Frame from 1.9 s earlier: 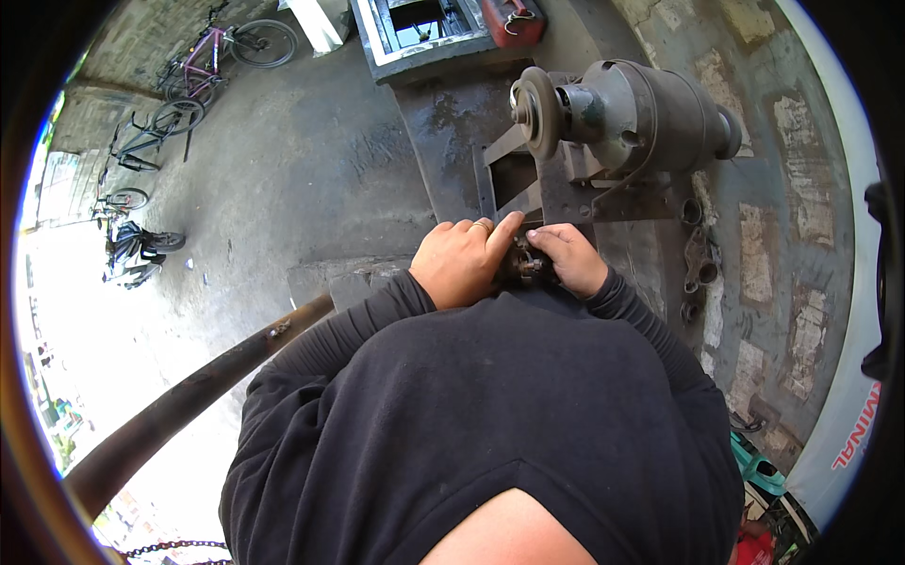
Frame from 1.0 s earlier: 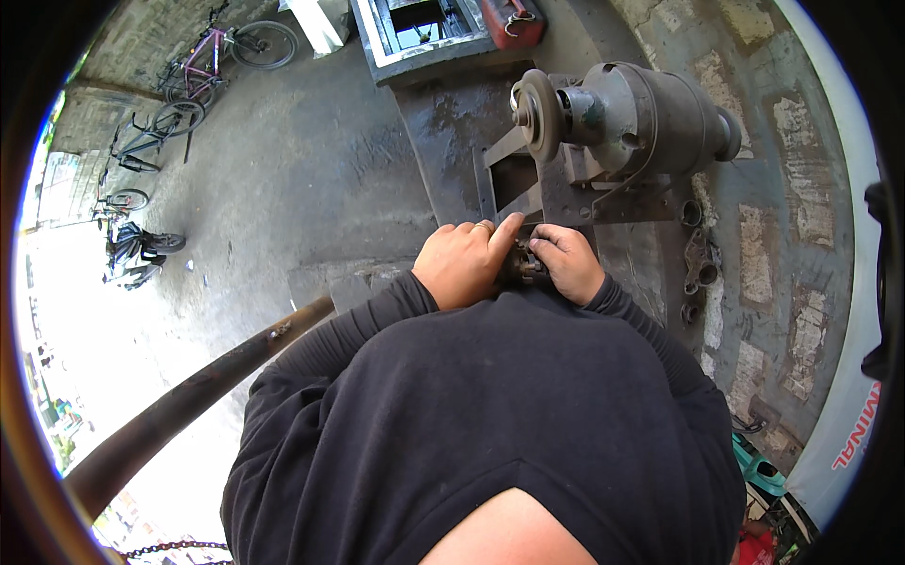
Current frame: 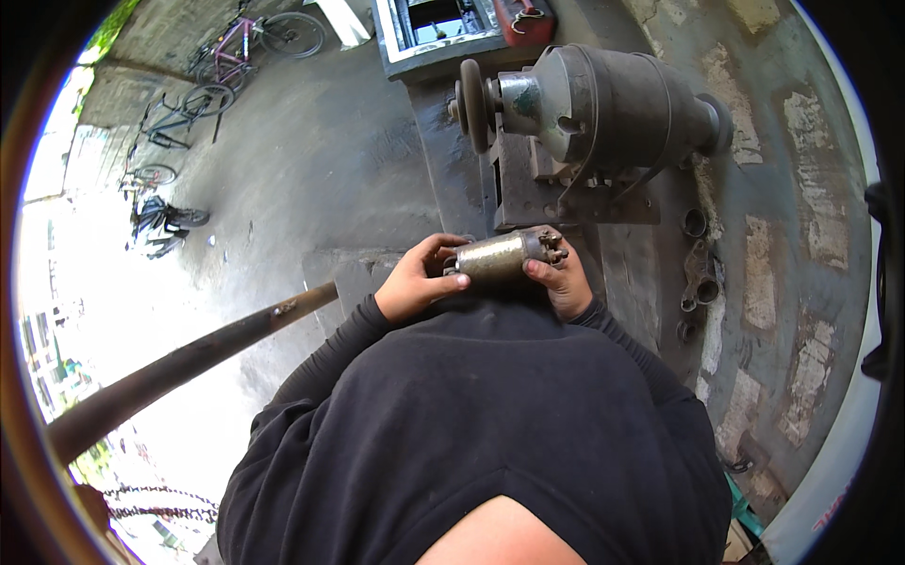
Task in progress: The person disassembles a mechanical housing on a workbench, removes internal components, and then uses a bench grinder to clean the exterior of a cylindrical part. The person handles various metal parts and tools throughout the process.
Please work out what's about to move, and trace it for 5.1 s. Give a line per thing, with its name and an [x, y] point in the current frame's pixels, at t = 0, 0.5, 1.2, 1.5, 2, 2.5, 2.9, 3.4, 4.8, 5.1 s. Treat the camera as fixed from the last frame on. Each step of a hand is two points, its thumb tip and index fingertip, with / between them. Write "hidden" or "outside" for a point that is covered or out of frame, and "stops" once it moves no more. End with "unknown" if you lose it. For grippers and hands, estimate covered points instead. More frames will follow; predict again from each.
cylindrical metal starter solenoid: [501, 256] [512, 245] [525, 205] [525, 192] [496, 196] [483, 193] [509, 195] [489, 194] [499, 210] [507, 206]
left hand: [468, 281]/[463, 229] [471, 270]/[464, 232] [483, 209]/[475, 184] [485, 203]/[471, 181] [456, 209]/[443, 186] [443, 205]/[432, 186] [464, 208]/[452, 183] [443, 209]/[439, 182] [451, 214]/[463, 191] [459, 200]/[466, 196]
right hand: [522, 264]/[523, 231] [544, 262]/[541, 216] [574, 193]/[561, 199] [573, 179]/[562, 185] [541, 181]/[534, 182] [529, 178]/[522, 185] [560, 180]/[545, 180] [529, 185]/[527, 179] [531, 208]/[537, 188] [547, 193]/[542, 193]

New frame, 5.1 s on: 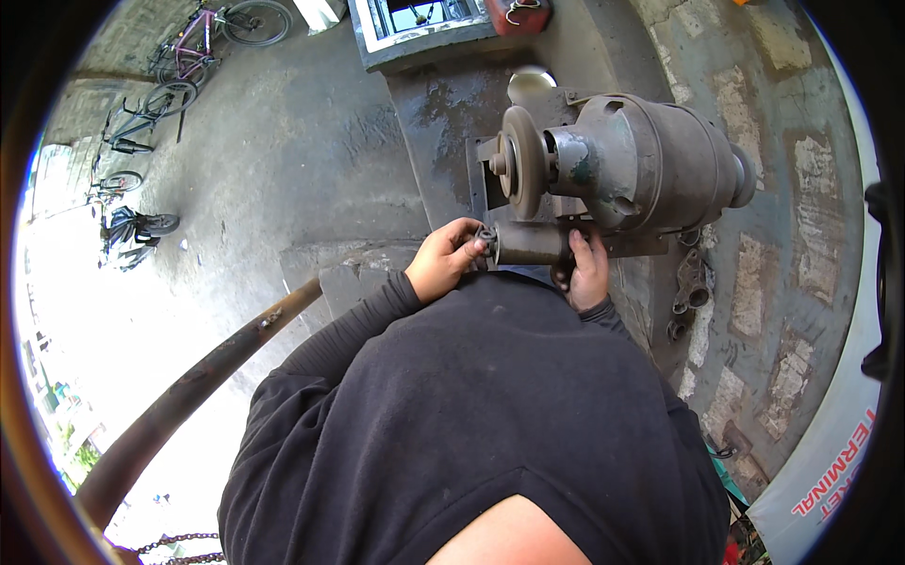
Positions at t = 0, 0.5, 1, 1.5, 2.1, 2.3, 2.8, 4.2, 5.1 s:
cylindrical metal starter solenoid: [532, 243] [542, 231] [538, 288] [547, 318] [549, 330] [549, 328] [532, 262] [527, 224] [521, 222]
left hand: [483, 239]/[486, 230] [492, 229]/[499, 224] [464, 289]/[491, 249] [461, 304]/[488, 291] [463, 323]/[511, 338] [472, 318]/[522, 311] [476, 266]/[483, 227] [477, 204]/[481, 213] [466, 213]/[475, 209]
right hand: [574, 232]/[565, 227] [583, 219]/[574, 217] [561, 314]/[584, 280] [605, 360]/[612, 306] [620, 355]/[613, 308] [620, 353]/[612, 308] [583, 244]/[565, 249] [572, 205]/[554, 232] [566, 203]/[549, 220]

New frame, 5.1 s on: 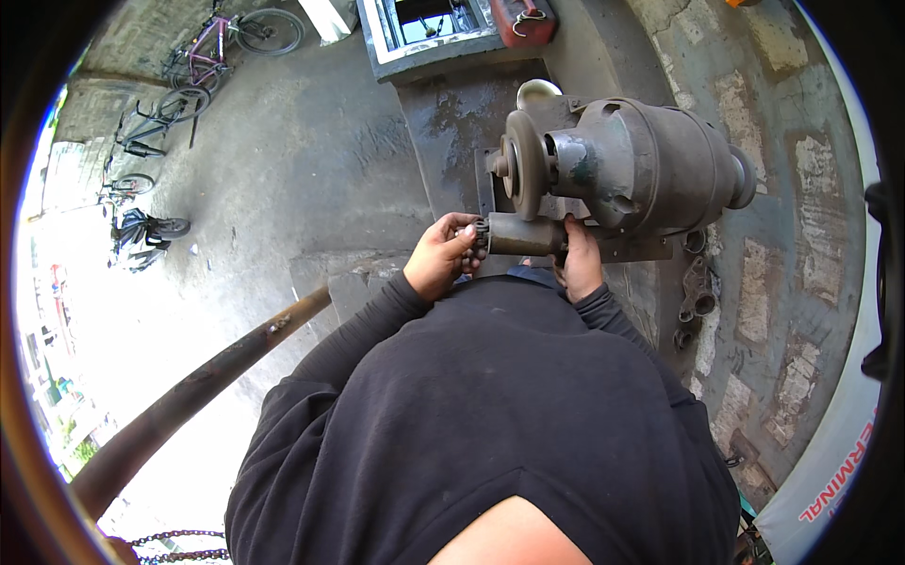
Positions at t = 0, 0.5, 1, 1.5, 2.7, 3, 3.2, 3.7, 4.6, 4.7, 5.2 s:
cylindrical metal starter solenoid: [525, 234] [520, 235] [498, 230] [499, 238] [504, 238] [499, 239] [499, 243] [505, 241] [526, 242] [522, 241] [547, 244]
left hand: [471, 225]/[480, 221] [469, 229]/[475, 222] [447, 219]/[456, 224] [449, 239]/[459, 224] [456, 248]/[466, 226] [452, 251]/[460, 229] [453, 256]/[460, 230] [456, 247]/[461, 220] [472, 243]/[479, 216] [471, 240]/[476, 216] [499, 241]/[494, 232]
right hand: [568, 216]/[552, 233] [566, 214]/[548, 222] [546, 208]/[529, 225] [549, 217]/[540, 226] [553, 217]/[546, 222] [546, 214]/[537, 221] [548, 221]/[540, 224] [556, 228]/[548, 228] [575, 232]/[568, 223] [571, 233]/[567, 223] [594, 242]/[584, 227]

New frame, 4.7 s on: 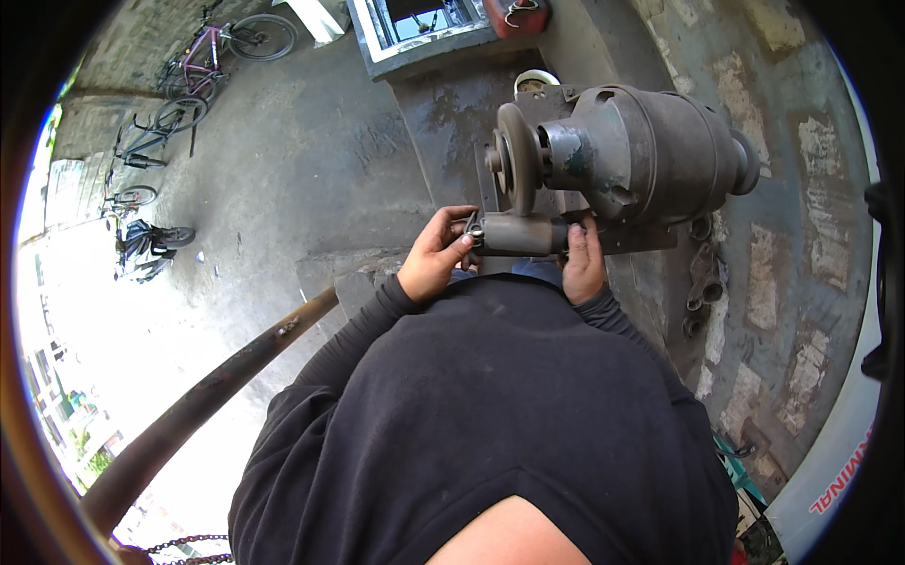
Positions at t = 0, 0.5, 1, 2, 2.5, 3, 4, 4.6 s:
cylindrical metal starter solenoid: [522, 234] [548, 237] [543, 236] [547, 238] [534, 235] [529, 234] [516, 228] [499, 226]
left hand: [470, 236]/[475, 211] [498, 236]/[493, 226] [491, 231]/[486, 225] [500, 237]/[494, 228] [485, 234]/[481, 226] [481, 235]/[476, 226] [468, 229]/[464, 220] [451, 231]/[446, 224]
right hand: [572, 225]/[568, 215] [596, 233]/[585, 218] [587, 230]/[579, 222] [591, 231]/[586, 225] [578, 230]/[576, 221] [570, 235]/[569, 224] [554, 233]/[558, 220] [540, 228]/[541, 218]

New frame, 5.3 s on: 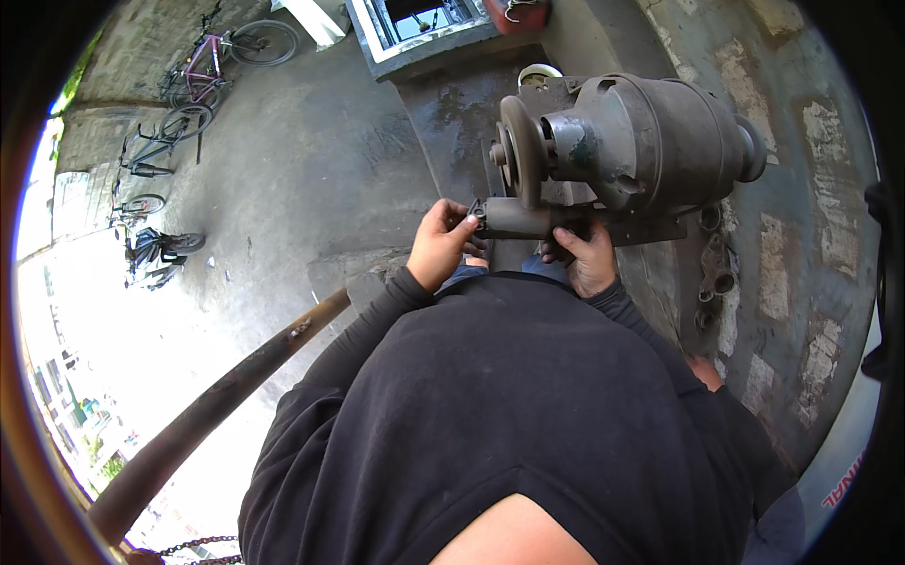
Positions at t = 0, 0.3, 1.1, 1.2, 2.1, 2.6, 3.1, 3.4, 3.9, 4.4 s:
cylindrical metal starter solenoid: [523, 219] [508, 221] [506, 223] [522, 223] [536, 225] [552, 230] [527, 225] [551, 228] [549, 228] [537, 224]
left hand: [472, 216]/[468, 214] [461, 224]/[457, 220] [462, 239]/[454, 229] [475, 234]/[468, 225] [486, 234]/[480, 220] [498, 240]/[494, 224] [480, 233]/[475, 222] [505, 232]/[497, 220] [503, 229]/[492, 222] [494, 223]/[484, 216]
right hand: [558, 224]/[559, 216] [544, 232]/[548, 213] [541, 233]/[550, 201] [555, 232]/[559, 205] [567, 238]/[574, 216] [583, 241]/[590, 212] [566, 232]/[567, 207] [592, 225]/[580, 217] [590, 222]/[579, 220] [580, 222]/[569, 218]

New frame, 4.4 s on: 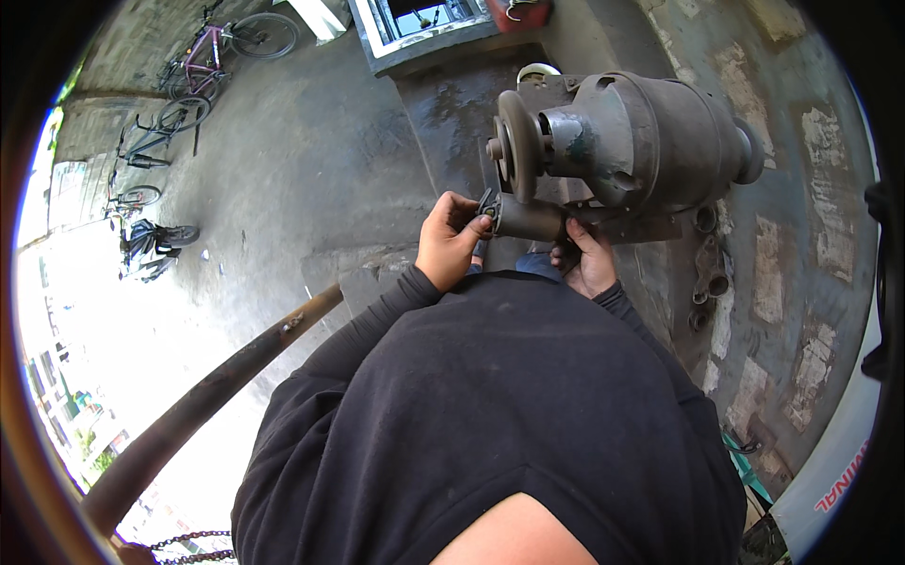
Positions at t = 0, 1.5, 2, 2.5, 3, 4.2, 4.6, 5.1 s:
cylindrical metal starter solenoid: [532, 220] [546, 229] [545, 223] [547, 225] [524, 219] [508, 219] [542, 222] [548, 222]
left hand: [488, 218]/[479, 211] [493, 233]/[491, 211] [493, 232]/[492, 203] [493, 231]/[484, 201] [474, 228]/[449, 203] [453, 236]/[439, 215] [491, 230]/[477, 201] [493, 229]/[478, 200]
right hand: [574, 218]/[563, 215] [581, 225]/[577, 213] [578, 233]/[581, 207] [575, 237]/[582, 207] [557, 232]/[563, 205] [541, 236]/[549, 201] [574, 227]/[578, 206] [579, 225]/[580, 206]

